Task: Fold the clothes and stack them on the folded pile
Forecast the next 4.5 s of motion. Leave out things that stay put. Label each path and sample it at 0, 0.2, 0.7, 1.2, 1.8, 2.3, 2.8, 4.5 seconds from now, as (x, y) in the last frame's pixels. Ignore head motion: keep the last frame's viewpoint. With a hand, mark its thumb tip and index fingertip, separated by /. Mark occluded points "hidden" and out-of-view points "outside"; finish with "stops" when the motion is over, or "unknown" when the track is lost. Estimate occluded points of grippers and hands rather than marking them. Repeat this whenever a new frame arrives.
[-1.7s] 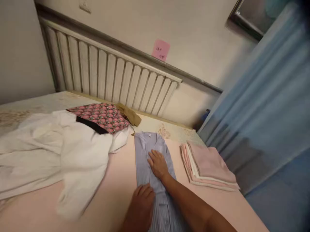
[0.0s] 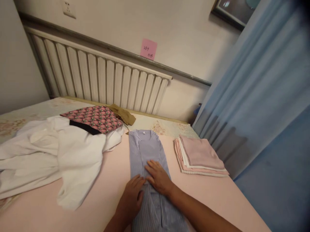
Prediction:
light blue ribbed shirt: (150, 175) (150, 175) (150, 175) (150, 184) (151, 184) (150, 185) (151, 188) (148, 172)
left hand: (140, 190)/(146, 181) (140, 190)/(145, 179) (139, 201)/(140, 186) (134, 212)/(132, 204) (136, 221)/(139, 206) (129, 223)/(144, 210) outside/(149, 218) (132, 192)/(129, 184)
right hand: (147, 177)/(145, 166) (149, 195)/(147, 178) (179, 196)/(175, 185) (187, 209)/(184, 210) (186, 211)/(177, 204) (185, 216)/(175, 211) outside/(179, 227) (176, 188)/(172, 181)

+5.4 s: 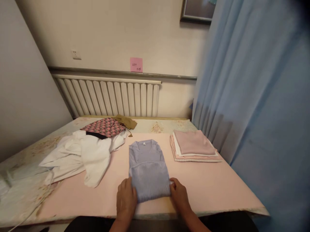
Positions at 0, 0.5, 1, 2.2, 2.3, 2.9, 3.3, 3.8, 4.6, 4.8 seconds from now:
left hand: (133, 186)/(133, 177) (152, 179)/(152, 169) (150, 181)/(152, 170) (145, 177)/(144, 167) unknown
right hand: (173, 185)/(169, 180) (172, 184)/(168, 179) (154, 180)/(149, 171) stops

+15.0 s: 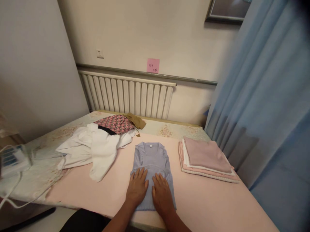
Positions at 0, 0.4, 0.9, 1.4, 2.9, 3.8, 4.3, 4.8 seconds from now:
left hand: (146, 181)/(147, 170) (146, 180)/(147, 170) (146, 180)/(147, 170) (146, 180)/(147, 170) (146, 180)/(147, 170) (151, 190)/(154, 179) (149, 191)/(153, 180) (146, 210)/(149, 190)

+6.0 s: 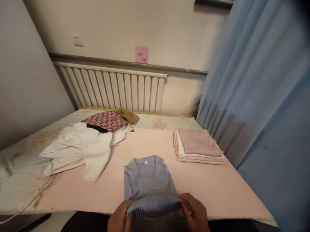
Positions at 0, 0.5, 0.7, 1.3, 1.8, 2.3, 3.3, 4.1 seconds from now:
light blue ribbed shirt: (150, 188) (147, 173) (148, 173) (146, 170) stops
left hand: (130, 212)/(136, 203) (133, 154)/(133, 159) (134, 159)/(134, 156) (146, 168)/(148, 161) (144, 172)/(144, 163) (139, 176)/(137, 166) (125, 180)/(120, 172) (133, 171)/(132, 173)
right hand: (182, 204)/(178, 199) (157, 152)/(157, 154) (159, 152)/(158, 153) (150, 168)/(146, 161) (154, 173)/(153, 164) (152, 172)/(151, 164) (165, 180)/(165, 169) (162, 165)/(164, 168)

